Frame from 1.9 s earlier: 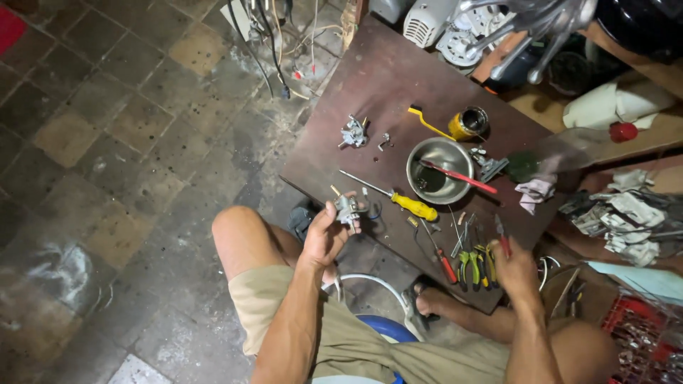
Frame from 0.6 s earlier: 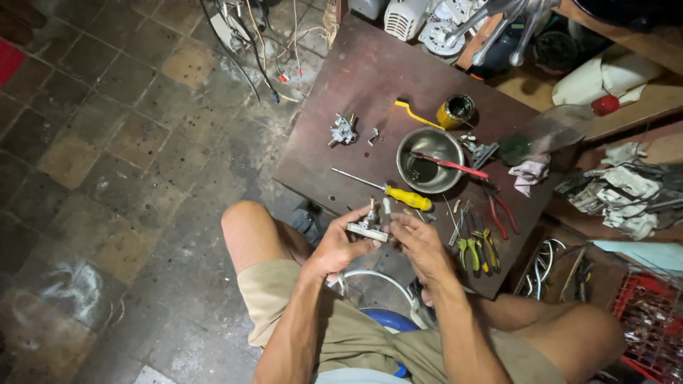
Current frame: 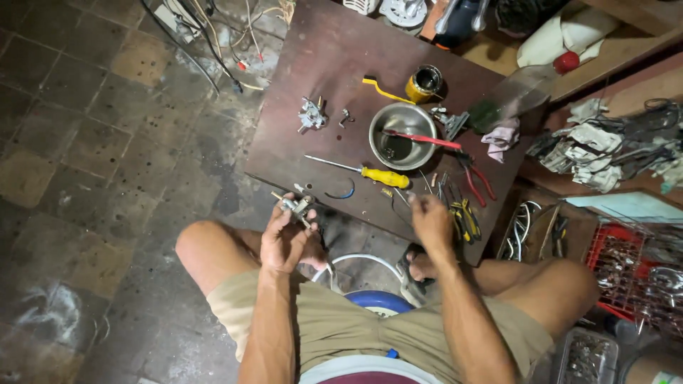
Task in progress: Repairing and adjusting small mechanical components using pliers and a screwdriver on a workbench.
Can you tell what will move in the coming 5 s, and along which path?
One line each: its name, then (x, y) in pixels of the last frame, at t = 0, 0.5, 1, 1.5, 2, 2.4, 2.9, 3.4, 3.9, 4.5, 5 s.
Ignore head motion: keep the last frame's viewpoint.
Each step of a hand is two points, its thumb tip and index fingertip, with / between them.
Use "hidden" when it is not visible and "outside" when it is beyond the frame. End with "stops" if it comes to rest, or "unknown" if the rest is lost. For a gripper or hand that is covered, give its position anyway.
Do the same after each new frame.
metal valve assembly with brass stem: (297, 207) (298, 204) (298, 204) (299, 205) (303, 200) (308, 192) (310, 190) (308, 191) (310, 190) (320, 195) (316, 159)
left hand: (291, 212)/(293, 196) (290, 207)/(293, 190) (291, 207)/(295, 191) (292, 206)/(296, 190) (295, 203)/(297, 185) (300, 196)/(303, 178) (301, 192)/(305, 175) (300, 193)/(303, 176) (302, 193)/(305, 176) (303, 192)/(313, 180) (324, 159)/(310, 149)
right hand: (412, 198)/(417, 201) (418, 164)/(423, 167) (416, 166)/(421, 168) (423, 159)/(429, 165) (400, 153)/(399, 149) (399, 158)/(400, 150) (398, 157)/(395, 150) (405, 146)/(404, 142) (427, 157)/(433, 165) (402, 146)/(399, 144) (401, 151)/(402, 146)

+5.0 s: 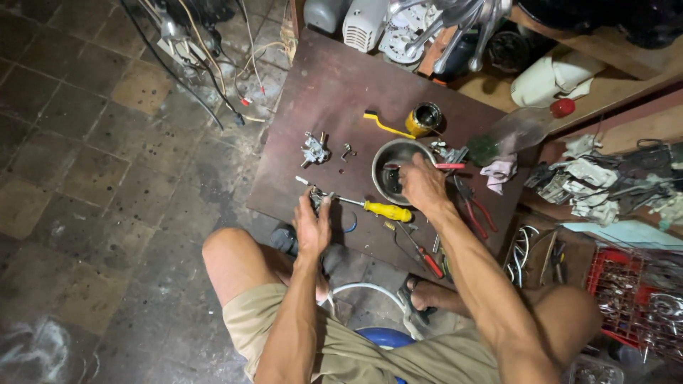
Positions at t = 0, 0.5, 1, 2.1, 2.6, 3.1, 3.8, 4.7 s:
metal valve assembly with brass stem: (318, 197) (303, 202) hidden (311, 208) stops
small metal valve piece: hidden (417, 185) (424, 191) (383, 205) (395, 216) (401, 220) (394, 227) (396, 231)
small dark sandpaper scrap: hidden hidden hidden (415, 218) (424, 223) (429, 229) (413, 231) (408, 231)
left hand: (328, 200)/(313, 189) (311, 199)/(288, 193) (328, 206)/(321, 196) (382, 210)/(385, 202) (392, 218)/(396, 218) (400, 222)/(401, 220) (392, 231)/(393, 228) (393, 237)/(394, 232)
right hand: (402, 188)/(402, 182) (409, 185)/(412, 181) (416, 193)/(418, 188) (426, 232)/(419, 231) (433, 231)/(428, 231) (438, 234)/(435, 234) (420, 235)/(418, 235) (418, 239)/(416, 240)

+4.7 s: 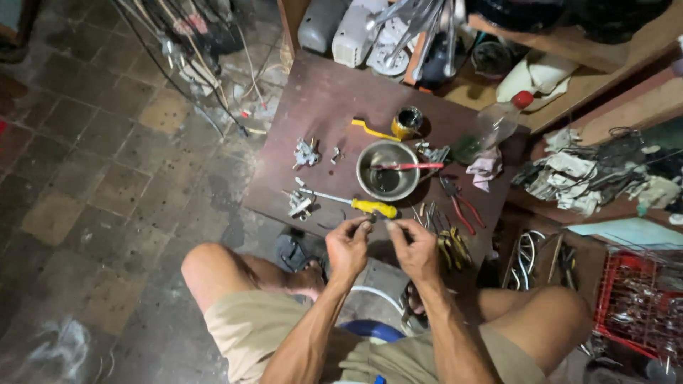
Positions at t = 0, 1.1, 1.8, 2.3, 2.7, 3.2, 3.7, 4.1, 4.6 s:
small dark sandpaper scrap: (383, 218) (380, 218) (377, 224) (379, 224) (397, 224) (378, 221) (380, 219) (387, 221) (391, 219)
right hand: (392, 225)/(390, 225) (390, 225)/(389, 226) (381, 232)/(380, 236) (386, 229)/(384, 232) (402, 228)/(400, 228) (389, 230)/(387, 232) (385, 225)/(382, 226) (391, 231)/(391, 232) (398, 226)/(398, 226)

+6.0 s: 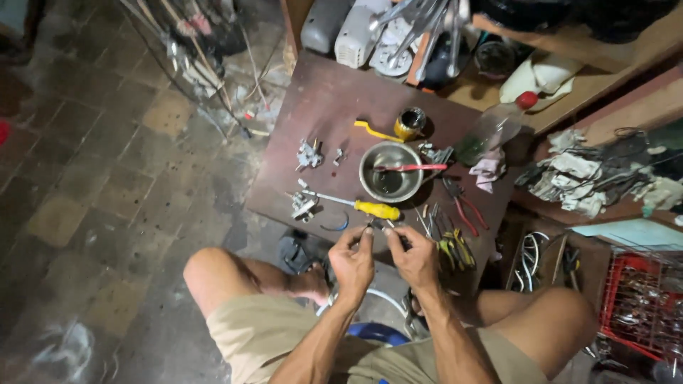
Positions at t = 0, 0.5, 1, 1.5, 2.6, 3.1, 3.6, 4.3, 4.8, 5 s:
small dark sandpaper scrap: (381, 224) (395, 213) (395, 229) (391, 239) (386, 228) (382, 225) (384, 224) (389, 228) (396, 224) (396, 224)
left hand: (370, 231)/(369, 229) (375, 228)/(377, 227) (379, 229)/(382, 228) (382, 231)/(390, 227) (365, 230)/(370, 228) (367, 226)/(371, 224) (373, 229)/(376, 227) (365, 231)/(368, 227) stops
right hand: (389, 232)/(388, 233) (401, 227)/(398, 222) (391, 233)/(395, 234) (388, 237)/(390, 238) (394, 235)/(394, 246) (387, 232)/(385, 243) (387, 230)/(385, 239) (395, 235)/(394, 245) (400, 231)/(399, 241) (400, 229)/(401, 239)

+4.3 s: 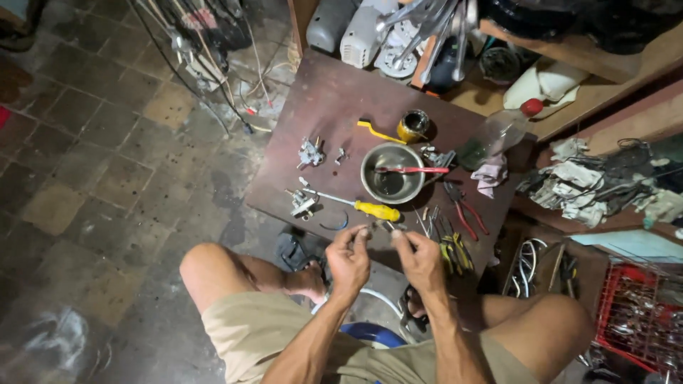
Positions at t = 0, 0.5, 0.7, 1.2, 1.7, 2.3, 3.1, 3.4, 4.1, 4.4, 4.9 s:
small metal valve piece: (369, 227) (369, 228) (369, 227) (365, 223) (371, 226) (362, 223) (373, 229) (370, 231) (371, 229) (370, 227) (348, 216)
small dark sandpaper scrap: (390, 228) (397, 225) (397, 224) (395, 223) (390, 223) (397, 227) (387, 225) (390, 229) (383, 228) (381, 227) (378, 237)
left hand: (365, 230)/(369, 227) (359, 231)/(365, 229) (362, 232)/(367, 229) (361, 228)/(359, 218) (371, 230)/(370, 229) (360, 233)/(360, 233) (369, 237)/(370, 237) (371, 237)/(371, 236) (371, 238)/(371, 236) (368, 236)/(367, 235) (347, 222)/(347, 224)
right hand: (395, 235)/(394, 246) (401, 232)/(399, 242) (401, 230)/(402, 240) (402, 230)/(398, 240) (398, 229)/(393, 239) (400, 237)/(401, 246) (395, 231)/(395, 239) (395, 236)/(395, 243) (389, 235)/(390, 248) (387, 233)/(387, 242) (389, 220)/(393, 219)

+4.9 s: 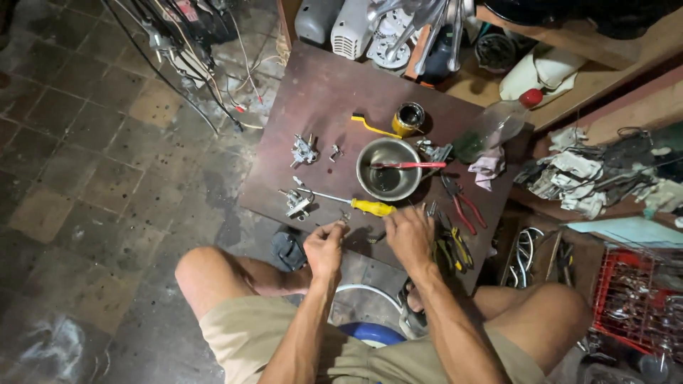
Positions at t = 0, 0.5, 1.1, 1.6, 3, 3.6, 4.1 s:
red toothbrush: (409, 164) (407, 164) (406, 188) (428, 184) (406, 192) (407, 190) (397, 190)
small metal valve piece: (344, 218) (352, 198) (380, 183) (388, 180) (377, 176) (371, 174) (372, 181)
left hand: (344, 224)/(344, 226) (350, 203)/(351, 207) (376, 183)/(377, 187) (386, 181)/(386, 179) (380, 178)/(376, 174) (371, 178)/(372, 172) (372, 179)/(374, 176)
right hand: (386, 220)/(391, 219) (403, 169)/(401, 168) (407, 195)/(405, 192) (425, 193)/(421, 189) (406, 200)/(402, 196) (410, 198)/(409, 194) (399, 200)/(396, 194)

